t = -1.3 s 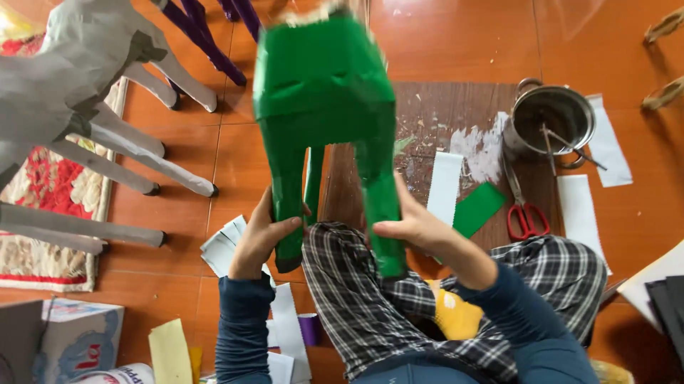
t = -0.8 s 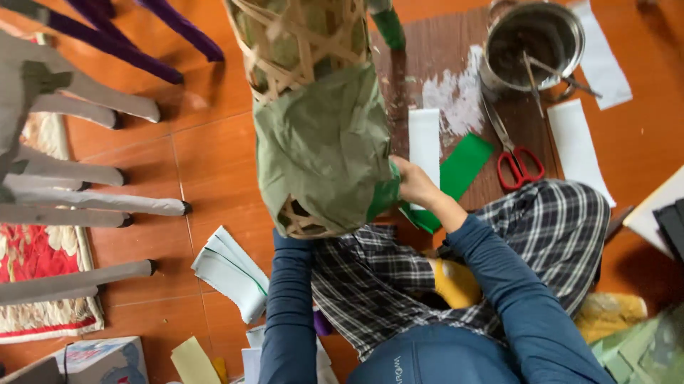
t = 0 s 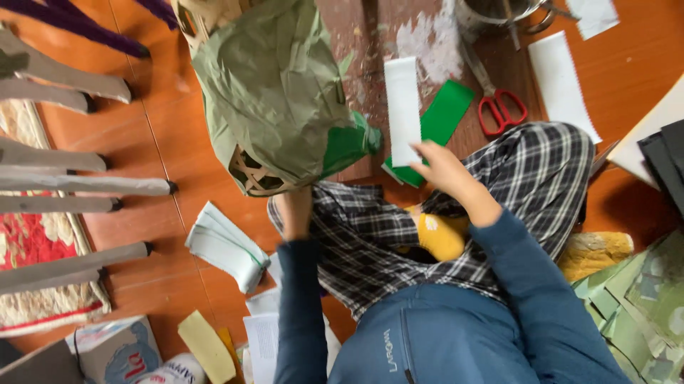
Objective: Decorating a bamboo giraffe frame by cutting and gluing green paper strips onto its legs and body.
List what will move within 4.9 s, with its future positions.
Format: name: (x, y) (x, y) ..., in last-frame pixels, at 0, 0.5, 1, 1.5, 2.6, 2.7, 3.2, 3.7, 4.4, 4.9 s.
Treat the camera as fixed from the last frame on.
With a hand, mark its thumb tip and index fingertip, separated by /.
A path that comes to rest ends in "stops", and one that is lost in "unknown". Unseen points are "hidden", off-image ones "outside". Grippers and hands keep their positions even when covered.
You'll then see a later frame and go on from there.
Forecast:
bamboo giraffe frame partly covered in green paper: (273, 85) (275, 66) stops
thin glue applicator stick: (511, 23) (511, 23) outside (474, 54) (416, 131) (420, 151) (427, 188) (450, 190) (444, 126) (458, 108)
green paper strip with white back: (403, 110) (403, 110) (403, 110) (410, 118) (408, 117) (408, 114) (413, 118) (412, 122) (415, 139) (413, 138)
left hand: (330, 187)/(321, 189) (399, 167)/(392, 157) (409, 160)/(389, 159) (404, 158)/(396, 160) (416, 156)/(404, 152) (414, 157)/(405, 154) (409, 153)/(411, 152) (409, 155)/(410, 154) (410, 167)/(408, 168) (409, 166)/(408, 166)
right hand: (409, 166)/(408, 144) (430, 150)/(425, 142) (499, 37)/(504, 5) (482, 77)/(483, 60) (441, 167)/(432, 148) (447, 189)/(440, 170) (456, 226)/(448, 211) (474, 222)/(466, 207) (448, 145)/(447, 132) (463, 130)/(465, 112)

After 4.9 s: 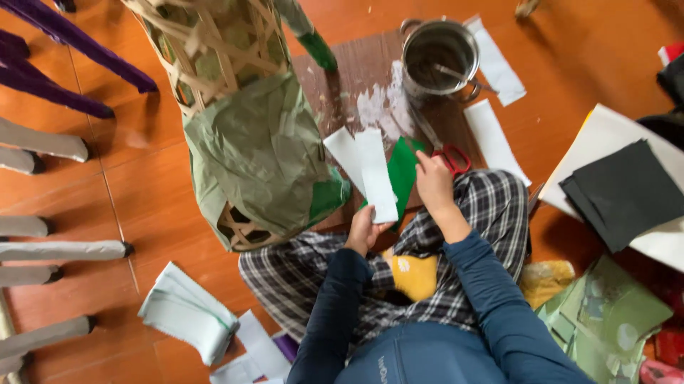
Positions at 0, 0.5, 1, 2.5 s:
thin glue applicator stick: (411, 147) (440, 91) stops
green paper strip with white back: (376, 176) (378, 185) (388, 199) (276, 217)
left hand: (375, 201)/(374, 201) (377, 209)/(375, 208) (376, 217)/(381, 212) (175, 240)/(188, 233)
right hand: (418, 166)/(417, 151) (417, 165)/(409, 155) (402, 234)/(399, 234) (298, 207)/(297, 211)

